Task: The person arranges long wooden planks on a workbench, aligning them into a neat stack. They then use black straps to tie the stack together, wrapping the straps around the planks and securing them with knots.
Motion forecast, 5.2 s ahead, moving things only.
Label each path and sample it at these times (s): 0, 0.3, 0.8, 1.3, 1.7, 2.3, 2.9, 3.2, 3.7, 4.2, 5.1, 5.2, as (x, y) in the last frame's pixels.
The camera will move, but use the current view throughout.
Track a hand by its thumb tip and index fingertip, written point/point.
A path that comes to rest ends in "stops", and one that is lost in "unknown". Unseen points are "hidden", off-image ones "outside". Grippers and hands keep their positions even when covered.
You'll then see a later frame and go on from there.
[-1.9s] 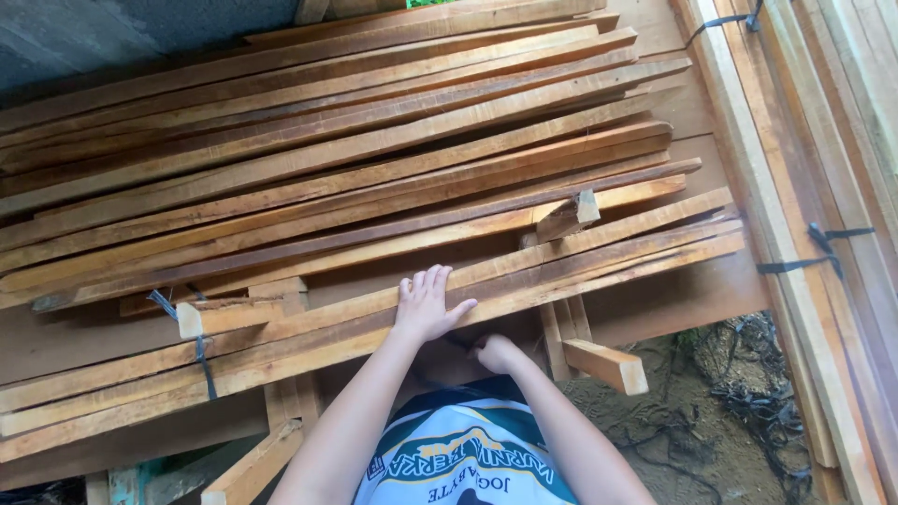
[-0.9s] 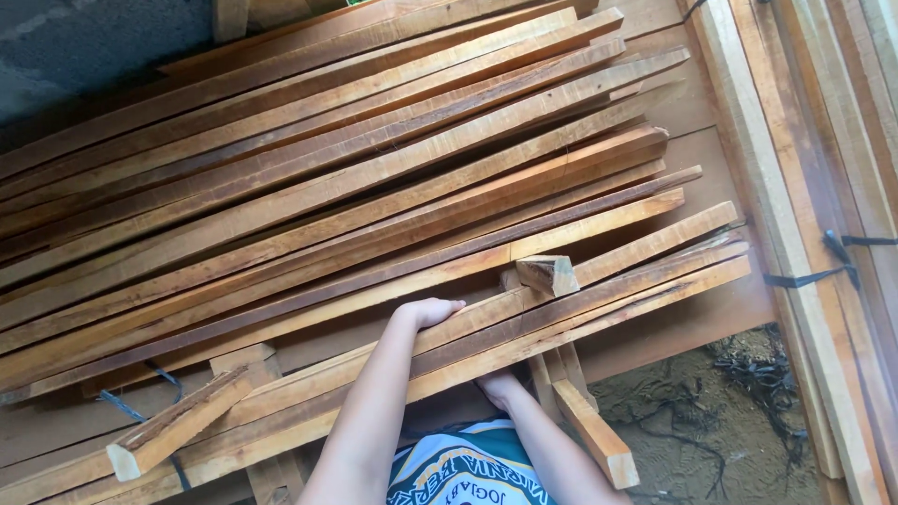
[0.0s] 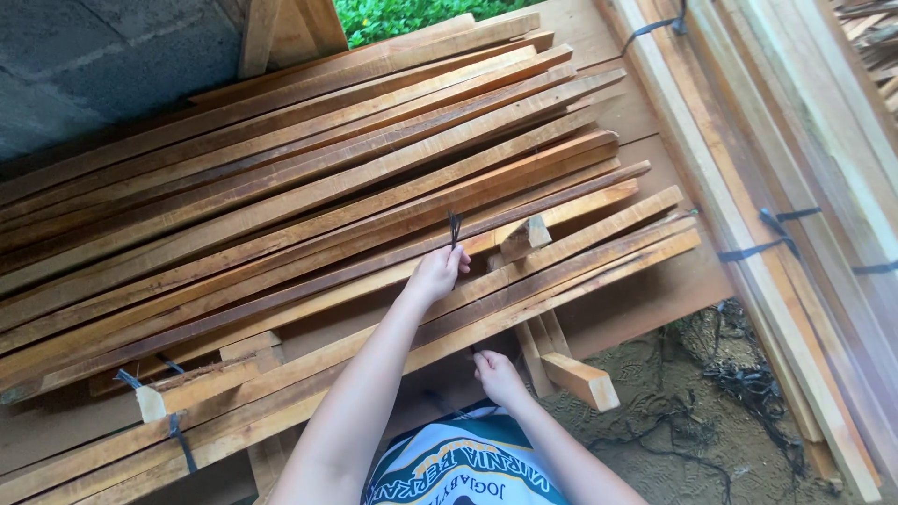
black strap: (455, 236) (444, 249) (451, 277) (458, 271) (462, 267) (449, 278) (446, 271) (442, 264) (447, 271) (445, 273) (439, 280) (437, 280)
left hand: (458, 250)/(468, 266) (451, 260)/(460, 278) (453, 267)/(459, 290) (454, 252)/(470, 266) (442, 264)/(457, 275) (439, 262)/(455, 275) (449, 278)/(452, 281) (459, 272)/(456, 286) (450, 269)/(443, 283) (447, 274)/(455, 285) (451, 293)/(452, 290) (451, 294)/(452, 291)
right hand: (477, 358)/(468, 369) (492, 364)/(478, 363) (502, 248)/(494, 228) (468, 329)/(458, 329) (453, 239)/(446, 243) (453, 305)/(452, 301) (460, 290)/(452, 289) (449, 300)/(453, 304) (452, 284)/(447, 300) (463, 279)/(454, 287) (463, 299)/(452, 285) (466, 297)/(456, 293)

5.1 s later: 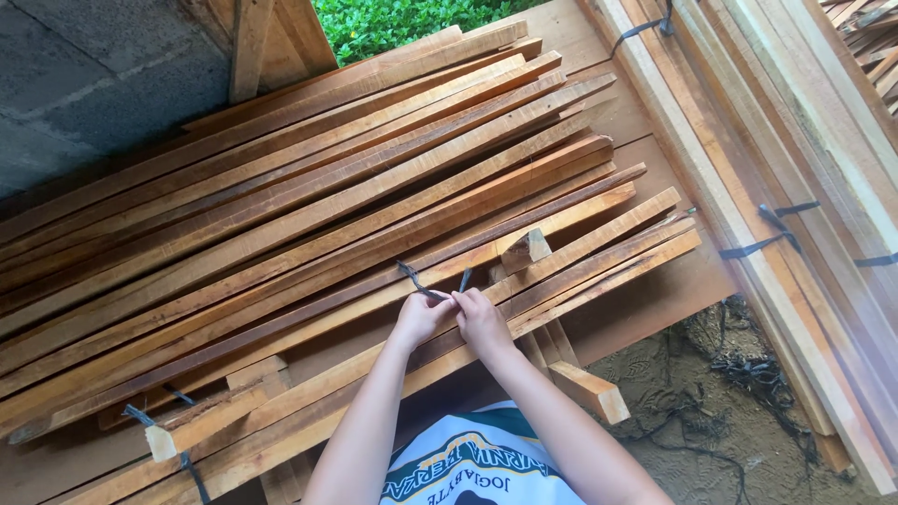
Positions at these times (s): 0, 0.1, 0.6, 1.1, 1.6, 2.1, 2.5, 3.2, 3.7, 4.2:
black strap: (441, 293) (439, 294) (447, 303) (446, 292) (456, 302) stops
left hand: (453, 305)/(455, 303) (453, 307)/(455, 304) (452, 303)/(454, 302) (445, 284)/(451, 297) (446, 276)/(454, 288) (457, 285)/(457, 294) (459, 308)/(461, 307) (455, 280)/(462, 288) (438, 273)/(451, 278) (456, 284)/(464, 298)
right hand: (466, 311)/(454, 298) (469, 309)/(459, 305) (467, 316)/(455, 320) (456, 298)/(449, 298) (463, 325)/(467, 330) stops

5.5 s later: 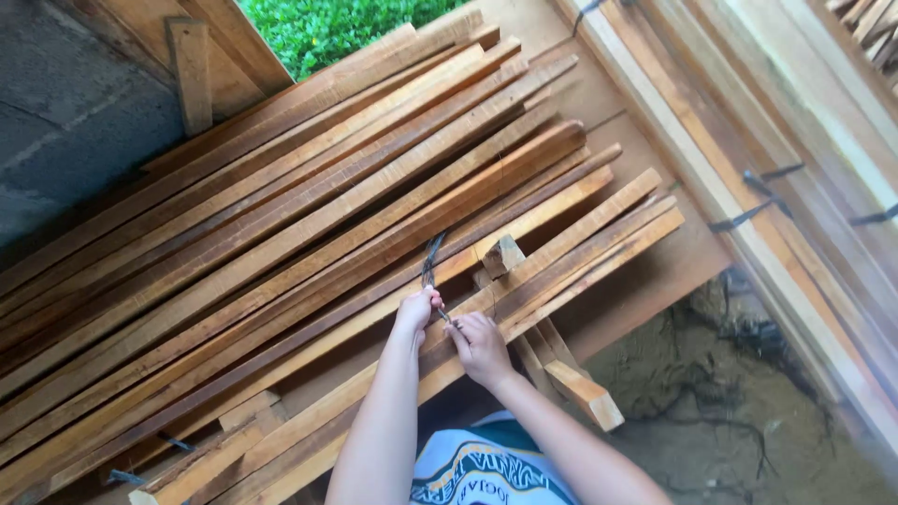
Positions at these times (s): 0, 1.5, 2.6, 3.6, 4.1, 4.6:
left hand: (428, 286)/(438, 293) (420, 309)/(433, 311) (427, 315)/(431, 309) (438, 317)/(439, 305) (443, 315)/(440, 306) (442, 314)/(443, 313)
right hand: (446, 326)/(451, 338) (440, 309)/(436, 307) (441, 303)/(437, 311) (442, 304)/(436, 312) (445, 300)/(441, 305) (447, 310)/(433, 306)

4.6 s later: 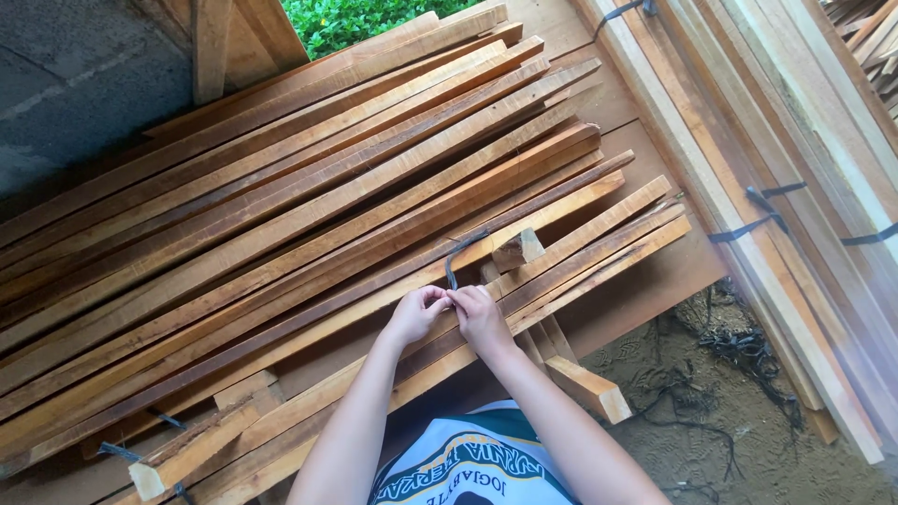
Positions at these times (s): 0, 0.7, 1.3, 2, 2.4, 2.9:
black strap: (452, 286) (453, 299) (454, 295) (456, 310) stops
left hand: (449, 304)/(450, 303) (449, 311)/(451, 308) (449, 305)/(449, 301) (439, 299)/(437, 298) (435, 284)/(434, 288) (434, 281)/(431, 284)
right hand: (458, 300)/(444, 295) (452, 314)/(451, 320) (458, 305)/(457, 307) (473, 326)/(476, 329) (462, 315)/(458, 314) (467, 323)/(461, 326)

